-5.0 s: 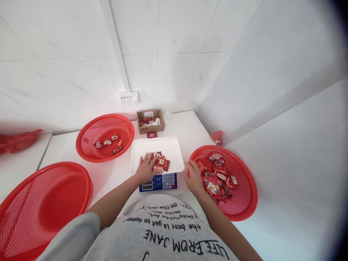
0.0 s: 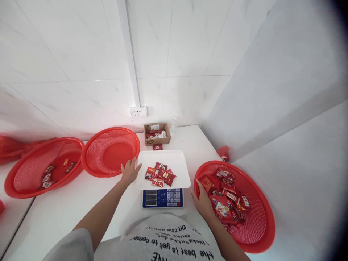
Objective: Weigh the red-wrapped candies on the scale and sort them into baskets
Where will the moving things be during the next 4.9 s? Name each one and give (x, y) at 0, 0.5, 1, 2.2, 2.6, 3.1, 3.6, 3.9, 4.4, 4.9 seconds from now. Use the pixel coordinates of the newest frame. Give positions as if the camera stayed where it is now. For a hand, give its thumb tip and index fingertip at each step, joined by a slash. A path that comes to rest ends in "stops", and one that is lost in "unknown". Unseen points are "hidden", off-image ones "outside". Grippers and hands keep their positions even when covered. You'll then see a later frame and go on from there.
small orange-red candy: (151, 170) hidden hidden (152, 172) (141, 169) (119, 146) stops
small red candy with white picture: (149, 176) (150, 174) (152, 171) (127, 164) stops
red and white patterned candy: (158, 182) (158, 182) (158, 182) (158, 182) (158, 182) (158, 182) (156, 181) (130, 163) (115, 159) (116, 161)
left hand: (139, 164)/(135, 158) (149, 177)/(155, 168) (149, 175)/(152, 167) (151, 175)/(151, 173) (143, 170)/(142, 168) (154, 180)/(156, 176) (157, 181)/(158, 183) (134, 163)/(133, 167) (118, 157)/(116, 157) (125, 160)/(109, 157)

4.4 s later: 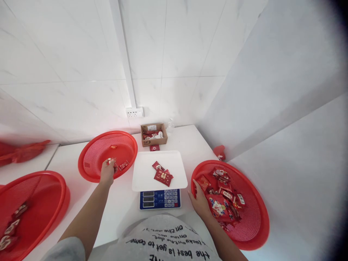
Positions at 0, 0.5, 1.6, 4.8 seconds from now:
red and white patterned candy: (111, 161) (113, 163) (119, 166) hidden
large red candy packet: (164, 177) (164, 177) (142, 161) (102, 157)
left hand: (114, 159)/(112, 159) (121, 161)/(105, 159) (143, 165)/(142, 163) unknown

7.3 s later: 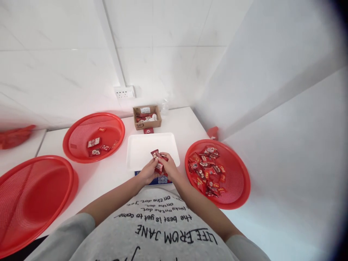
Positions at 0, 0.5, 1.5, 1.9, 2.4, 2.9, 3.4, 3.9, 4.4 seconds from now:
handful of red-wrapped candies: (159, 161) (150, 158) (152, 157) stops
few red candy packets: hidden hidden hidden hidden hidden hidden (212, 181) (199, 172) (163, 177)
left hand: (160, 157)/(161, 157) (146, 155)/(145, 157) (143, 157)/(142, 151) (151, 163)/(149, 151) (156, 165)/(155, 151) (149, 174)/(150, 169) (153, 175)/(154, 173) (160, 178)/(161, 175) (164, 177)/(163, 182)
right hand: (159, 158)/(160, 154) (159, 151)/(159, 150) (164, 150)/(164, 148) (163, 155)/(164, 151) (181, 160)/(183, 155) (202, 188)/(206, 177) (218, 178)/(217, 174) (199, 166)/(198, 161) (166, 175)/(164, 177)

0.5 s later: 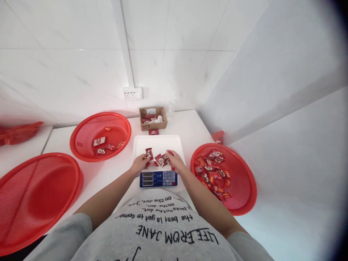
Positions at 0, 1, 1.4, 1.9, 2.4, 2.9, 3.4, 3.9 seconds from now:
few red candy packets: hidden hidden hidden hidden hidden (218, 185) (206, 176) (172, 179)
left hand: (153, 156)/(151, 158) (149, 158)/(148, 152) (156, 165)/(155, 152) (162, 167)/(162, 153) (156, 176)/(156, 171) (160, 177)/(160, 174) (168, 180)/(167, 178) (173, 179)/(171, 185)
right hand: (166, 152)/(166, 152) (170, 152)/(171, 150) (170, 157)/(171, 153) (188, 162)/(189, 158) (208, 192)/(211, 181) (224, 182)/(222, 178) (208, 170)/(205, 165) (175, 178)/(171, 179)

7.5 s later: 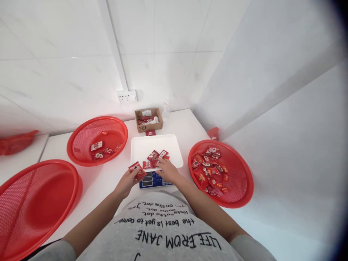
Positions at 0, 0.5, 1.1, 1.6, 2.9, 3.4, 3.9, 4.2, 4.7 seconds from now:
red plastic mesh basket: (34, 207) (34, 207) (34, 207) (34, 207) (34, 207) (34, 207) (76, 192) (82, 190) (93, 167)
red plastic mesh basket: (97, 141) (97, 141) (97, 141) (97, 141) hidden hidden (40, 160) stops
small orange-red candy: (104, 133) (104, 133) (104, 133) (104, 133) hidden hidden (37, 162) stops
large red candy packet: (97, 146) (97, 146) (97, 146) (97, 146) hidden hidden (50, 171) stops
few red candy packets: (137, 171) (143, 162) (146, 170) (170, 178) (202, 175) stops
left hand: (141, 166)/(142, 168) (148, 158)/(149, 157) (151, 168)/(151, 166) (163, 181)/(165, 181) unknown
right hand: (156, 172)/(154, 166) (166, 167)/(164, 162) (161, 168)/(159, 161) (166, 175)/(160, 170) (197, 171)/(198, 170) stops

